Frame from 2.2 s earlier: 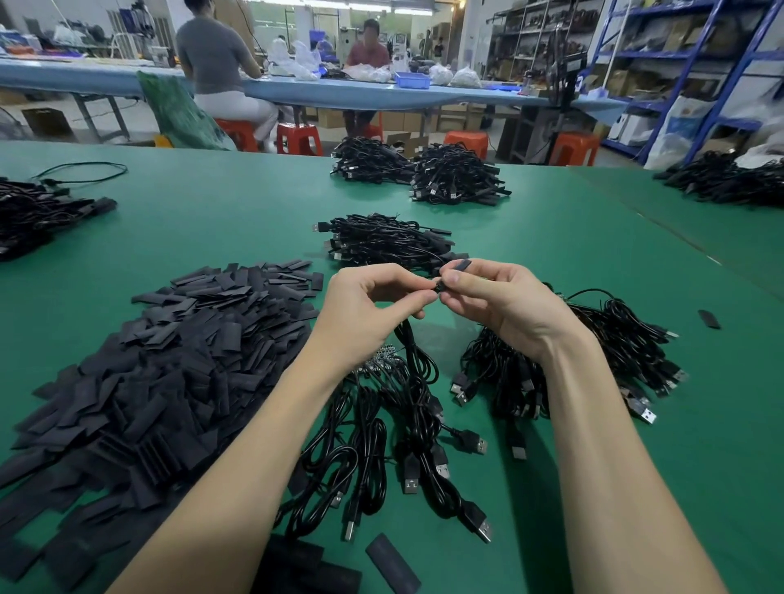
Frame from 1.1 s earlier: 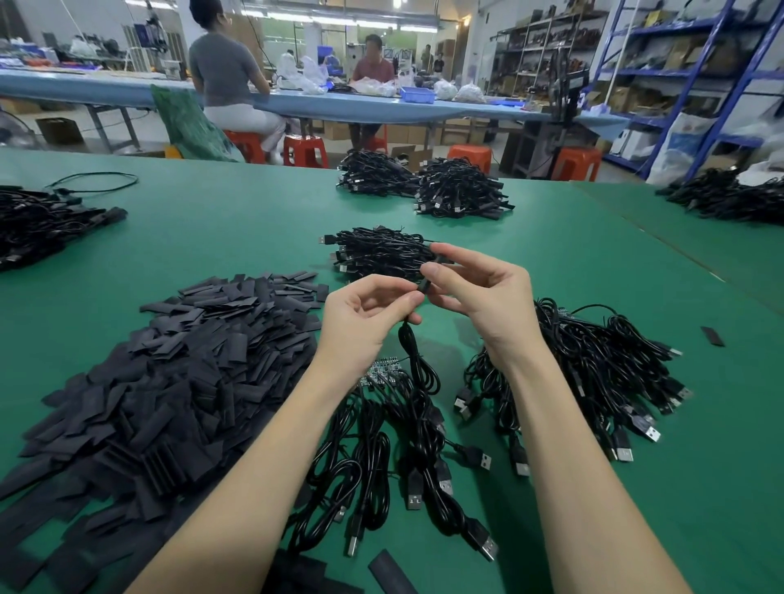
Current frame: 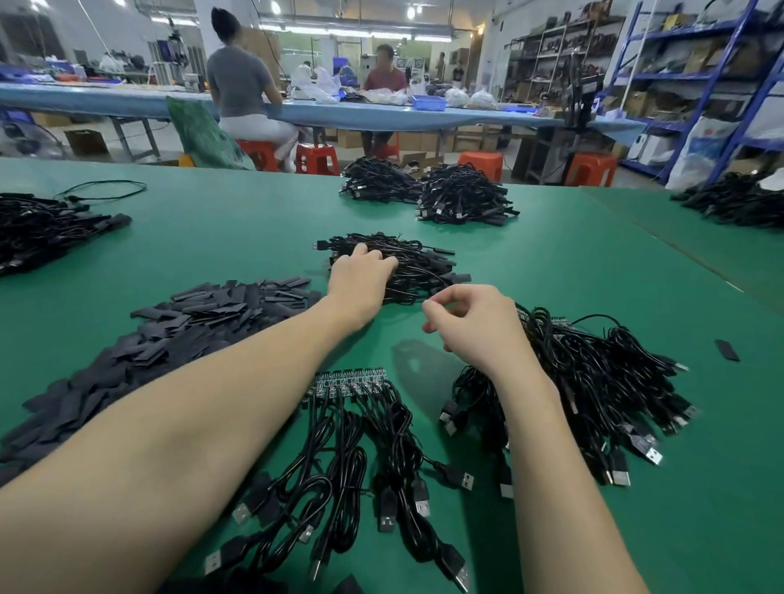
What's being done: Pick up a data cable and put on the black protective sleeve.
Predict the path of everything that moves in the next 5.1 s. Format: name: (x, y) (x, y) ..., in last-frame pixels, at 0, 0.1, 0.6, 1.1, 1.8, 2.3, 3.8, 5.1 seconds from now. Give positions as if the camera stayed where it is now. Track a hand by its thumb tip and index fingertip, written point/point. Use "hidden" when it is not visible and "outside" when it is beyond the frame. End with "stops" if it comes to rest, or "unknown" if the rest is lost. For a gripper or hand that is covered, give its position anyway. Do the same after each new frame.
coiled black USB cable: hidden hidden hidden (409, 431) (421, 435) (433, 377) (445, 366) (355, 344)
left hand: (377, 281)/(385, 269) (383, 289)/(386, 273) (373, 339)/(369, 343) (380, 344)/(377, 342) (378, 354)/(381, 352) (392, 340)/(390, 334) (423, 351)/(415, 367) (374, 303)/(383, 304)
right hand: (429, 301)/(424, 313) (423, 310)/(419, 321) (378, 381)/(386, 383) (377, 342)/(383, 345) (390, 334)/(405, 339) (429, 284)/(436, 287) (458, 288)/(460, 294) (375, 237)/(383, 249)

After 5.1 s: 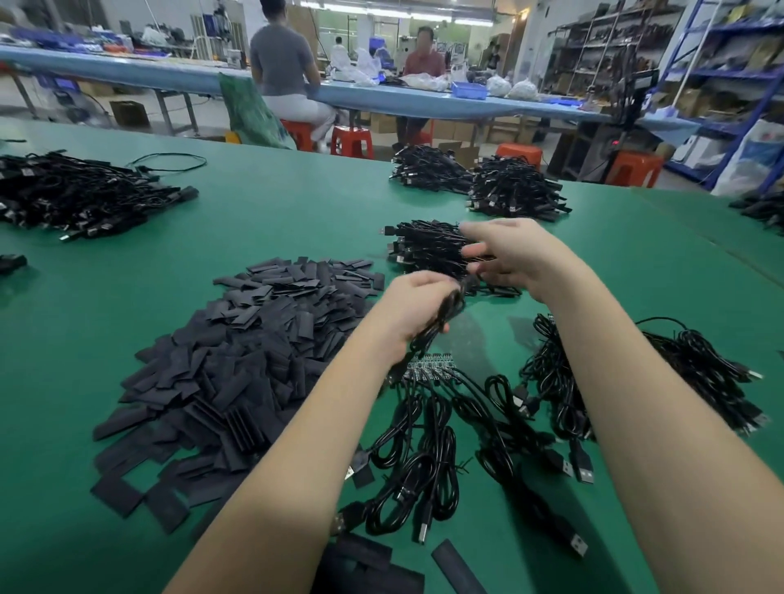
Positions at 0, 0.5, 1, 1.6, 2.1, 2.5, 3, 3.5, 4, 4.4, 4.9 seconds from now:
coiled black USB cable: (432, 325) (435, 329) (438, 332) (434, 337) (433, 346) (423, 348) (434, 348) (424, 353) (419, 360) (427, 358) (433, 357)
black protective sleeve: hidden hidden hidden (523, 291) (519, 297) (510, 306) (507, 307) (511, 306) (511, 308) (511, 307) (493, 307)
right hand: (458, 224)/(461, 236) (357, 328)/(344, 323) (422, 232)/(419, 233) (510, 293)/(504, 286) (510, 290)/(503, 289) (498, 305)/(497, 297) (496, 300)/(495, 302) (504, 297)/(501, 304) (500, 301)/(488, 308) (500, 301)/(488, 308) (497, 296)/(500, 287)

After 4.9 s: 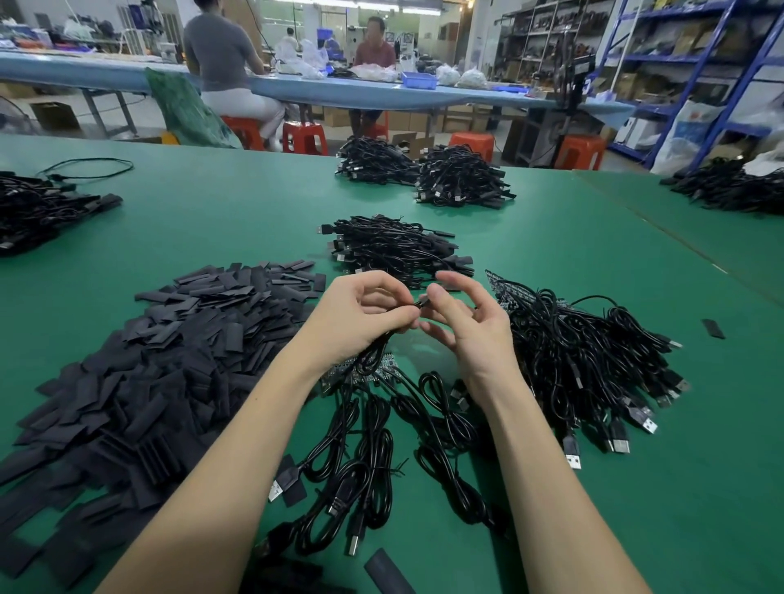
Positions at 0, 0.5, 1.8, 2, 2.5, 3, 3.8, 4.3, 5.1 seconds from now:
coiled black USB cable: (369, 359) (376, 360) (426, 265) (419, 272) hidden hidden hidden hidden hidden
black protective sleeve: (423, 303) (422, 303) (452, 285) (449, 293) (449, 293) (449, 293) (449, 293) (449, 293) hidden
coiled black USB cable: hidden hidden hidden hidden hidden (446, 426) (456, 438) (456, 441) (450, 377)
left hand: (417, 316)/(410, 305) (420, 315)/(417, 309) (410, 256)/(426, 243) (401, 266)/(416, 255) (382, 325)/(380, 330) (406, 335)/(402, 330) (403, 338)/(408, 336) (403, 340)/(409, 339) (437, 302)/(433, 290)
right hand: (428, 290)/(432, 281) (426, 292)/(434, 273) (427, 313)/(423, 316) (422, 316)/(417, 323) (390, 357)/(403, 362) (405, 339)/(408, 335) (413, 341)/(408, 338) (413, 343)/(410, 340) (429, 281)/(434, 278)

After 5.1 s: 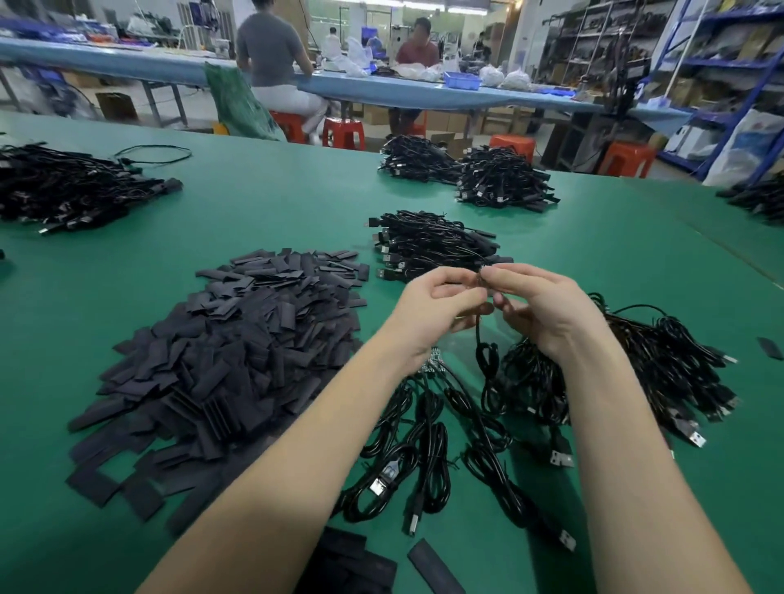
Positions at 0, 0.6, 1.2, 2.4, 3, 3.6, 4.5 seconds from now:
coiled black USB cable: (491, 371) (486, 375) (482, 378) (464, 381) (466, 380) (467, 374) (463, 372)
black protective sleeve: hidden hidden hidden (513, 275) (502, 295) (507, 282) (495, 289)

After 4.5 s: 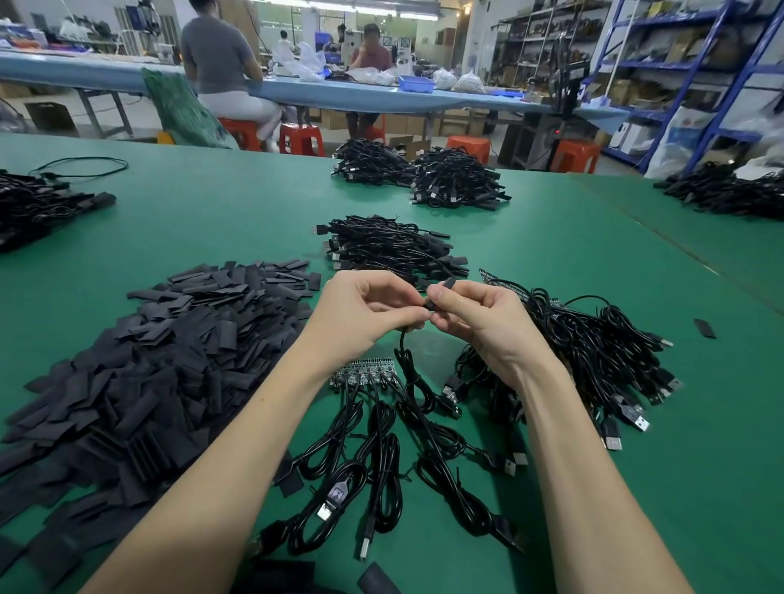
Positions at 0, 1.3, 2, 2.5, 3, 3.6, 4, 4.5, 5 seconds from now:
black protective sleeve: (440, 293) (431, 289) (426, 295) (424, 294) (429, 293) (439, 282) (438, 286) (433, 291) (428, 299)
right hand: (430, 292)/(427, 300) (433, 276)/(432, 263) (432, 283)/(430, 266) (425, 285)/(428, 264) (431, 278)/(435, 261) (436, 284)/(431, 278) (431, 288)/(427, 286) (424, 296)/(423, 294) (432, 292)/(422, 294)

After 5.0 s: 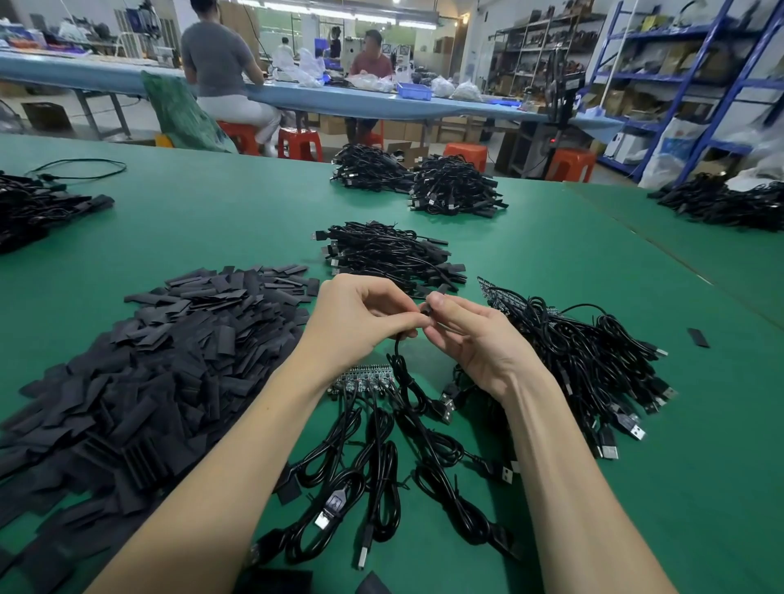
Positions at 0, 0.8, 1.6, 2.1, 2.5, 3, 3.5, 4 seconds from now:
coiled black USB cable: (407, 385) (407, 386) (408, 334) (409, 274) hidden hidden hidden hidden
black protective sleeve: (428, 306) (426, 307) (451, 275) (444, 301) stops
left hand: (429, 322)/(420, 314) (428, 325)/(421, 313) (427, 284)/(431, 298) (404, 269)/(399, 267) (383, 290)/(382, 286) (394, 317)/(388, 327) (399, 343)/(395, 332) (394, 344)/(401, 337)
right hand: (431, 300)/(421, 302) (430, 296)/(429, 276) (472, 265)/(479, 261) (441, 294)/(435, 295) (398, 339)/(400, 339) (394, 378)/(409, 360) (388, 344)/(393, 342) (397, 340)/(392, 339)

